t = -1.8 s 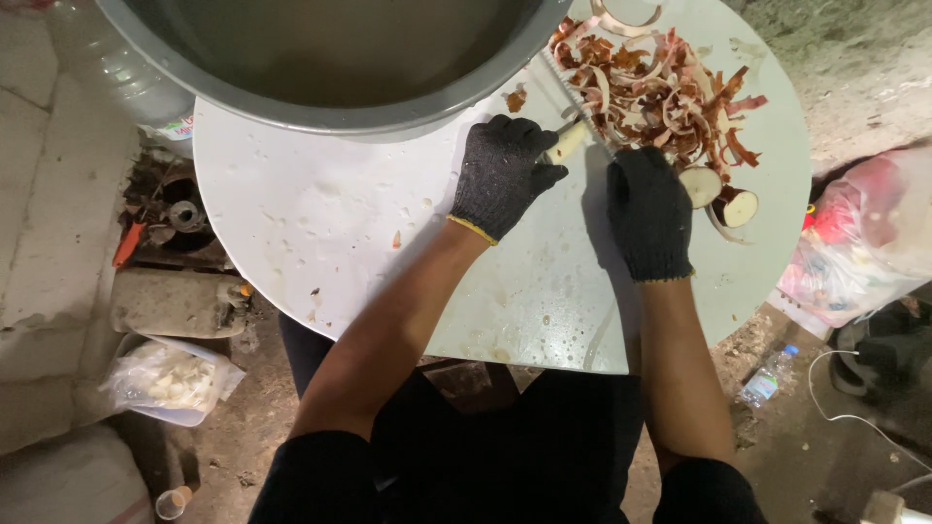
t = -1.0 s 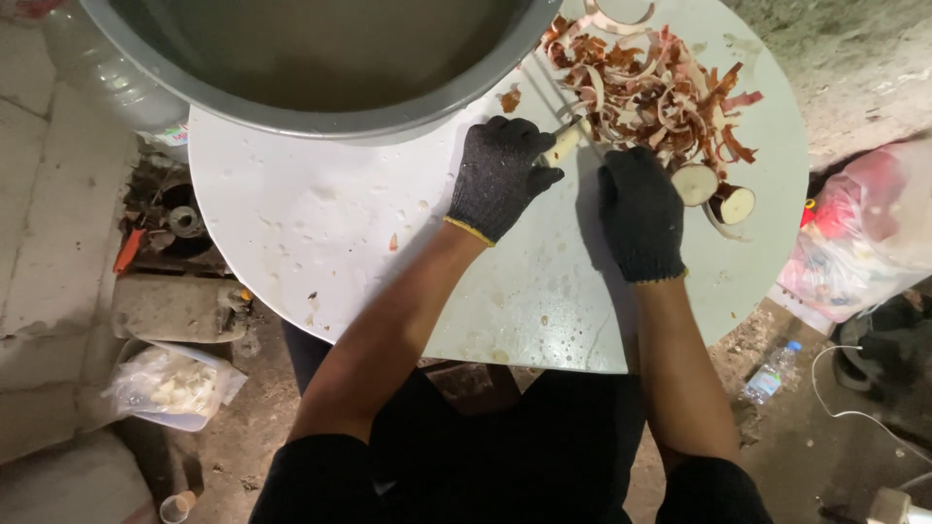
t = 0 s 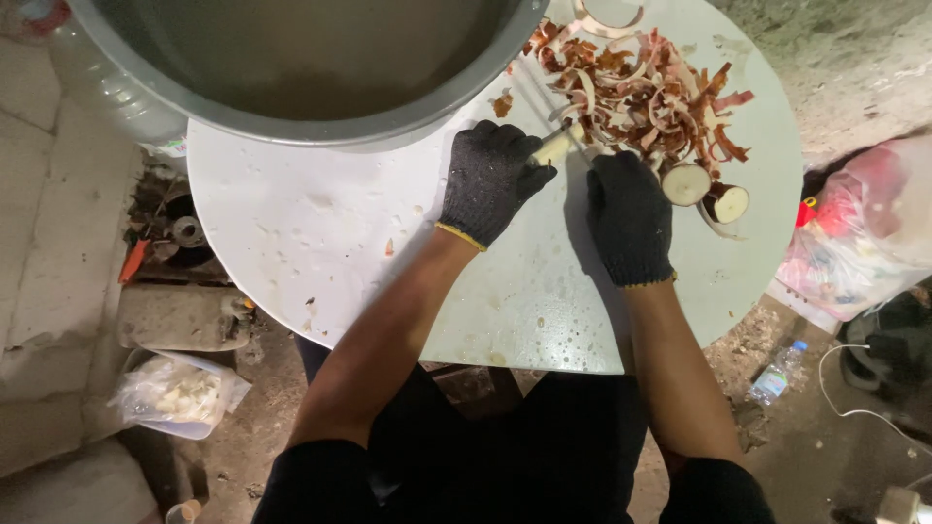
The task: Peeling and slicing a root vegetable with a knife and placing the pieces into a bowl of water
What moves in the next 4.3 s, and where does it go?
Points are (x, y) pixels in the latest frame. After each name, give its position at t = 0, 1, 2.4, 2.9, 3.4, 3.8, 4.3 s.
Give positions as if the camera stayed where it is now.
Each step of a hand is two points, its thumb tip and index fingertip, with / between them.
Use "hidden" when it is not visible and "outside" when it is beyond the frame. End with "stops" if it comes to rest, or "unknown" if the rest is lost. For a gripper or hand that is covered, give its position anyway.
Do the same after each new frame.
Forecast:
kitchen knife: (569, 132) (580, 117) (576, 116) (547, 140) (550, 134) (585, 113) (545, 139)
right hand: (595, 177)/(601, 164) (609, 165)/(613, 152) (609, 168)/(613, 152) (574, 188)/(579, 173) (576, 181)/(580, 168) (610, 164)/(613, 153) (573, 189)/(578, 174)

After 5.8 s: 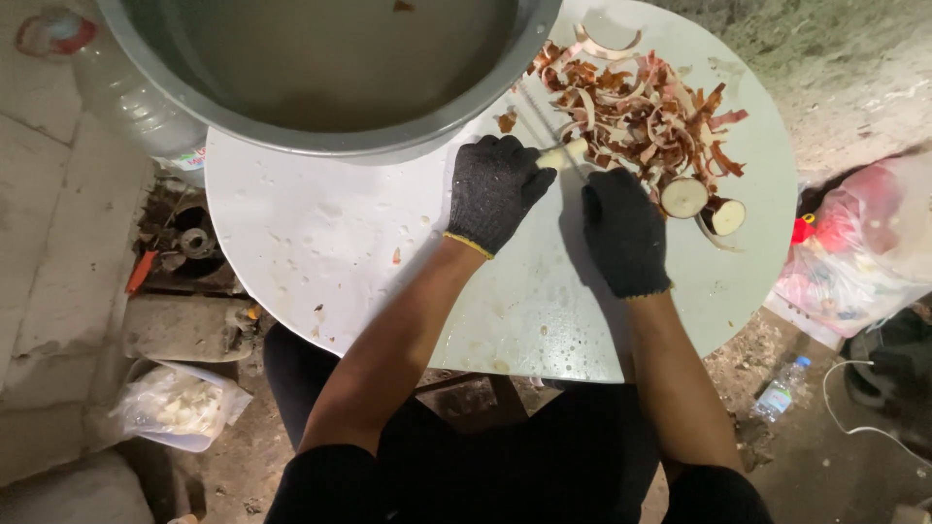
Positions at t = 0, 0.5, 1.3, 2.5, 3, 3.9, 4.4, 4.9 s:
kitchen knife: (562, 148) (553, 150) (548, 154) (562, 148) (552, 150) (570, 136) (586, 136) (575, 143)
right hand: (586, 190)/(593, 180) (575, 195)/(582, 182) (574, 202)/(578, 190) (584, 191)/(590, 178) (576, 197)/(579, 183) (589, 191)/(594, 177) (608, 183)/(613, 172) (595, 188)/(602, 175)

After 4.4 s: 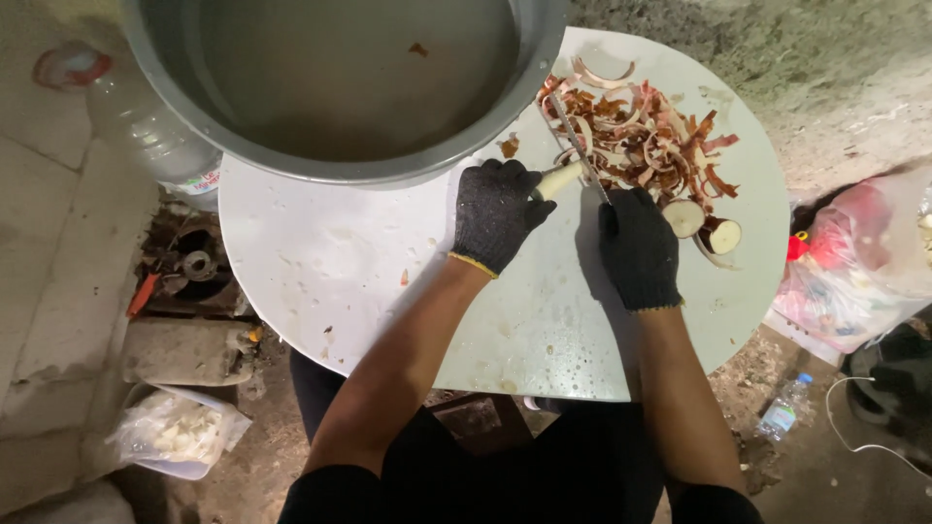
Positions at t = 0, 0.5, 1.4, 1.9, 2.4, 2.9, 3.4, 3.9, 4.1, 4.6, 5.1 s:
kitchen knife: (585, 162) (574, 168) (589, 161) (562, 171) (567, 169) (549, 180) (585, 162) (587, 162) (574, 167) (587, 163) (590, 160)
right hand: (608, 206)/(613, 195) (595, 211)/(602, 198) (610, 205)/(617, 192) (584, 219)/(589, 201) (588, 214)/(594, 198) (572, 228)/(577, 211) (603, 208)/(611, 190) (601, 204)/(608, 186) (593, 214)/(601, 198) (604, 208)/(610, 189) (610, 209)/(617, 193)

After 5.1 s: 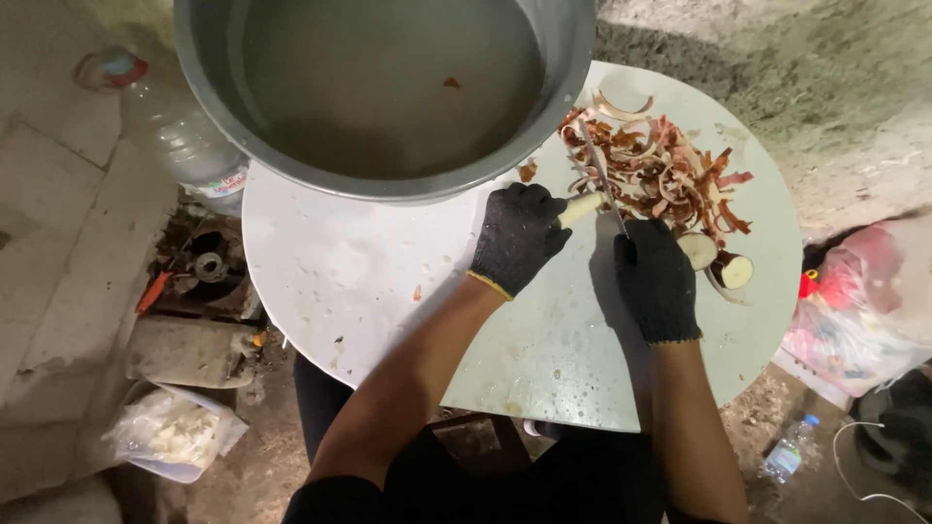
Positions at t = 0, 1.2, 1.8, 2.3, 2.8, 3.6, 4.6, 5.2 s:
kitchen knife: (606, 188) (605, 188) (609, 185) (594, 197) (607, 191) (607, 189) (607, 192) (582, 200)
right hand: (624, 236)/(631, 221) (621, 239)/(628, 222) (624, 230)/(639, 216) (615, 241)/(621, 229) (622, 238)/(631, 224) (620, 235)/(627, 222) (625, 237)/(632, 222) (601, 248)/(607, 233)

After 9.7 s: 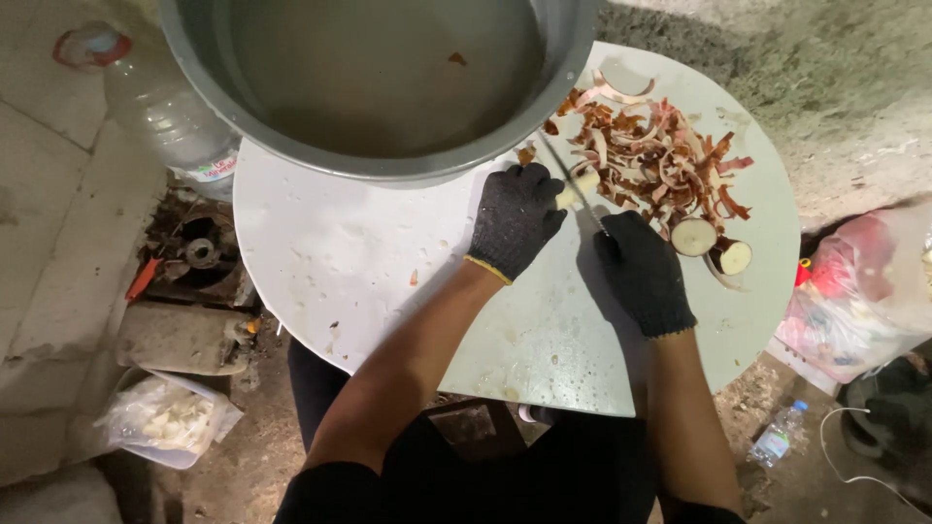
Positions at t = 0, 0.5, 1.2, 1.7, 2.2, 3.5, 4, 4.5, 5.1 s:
kitchen knife: (574, 186) (568, 189) (584, 184) (585, 184) (579, 182) (566, 192) (580, 181) (599, 175) (574, 187)
right hand: (596, 234)/(601, 216) (590, 240)/(596, 221) (601, 232)/(607, 220) (604, 233)/(611, 217) (599, 234)/(605, 216) (583, 242)/(589, 223) (595, 236)/(602, 220) (611, 228)/(623, 213) (599, 236)/(608, 220)

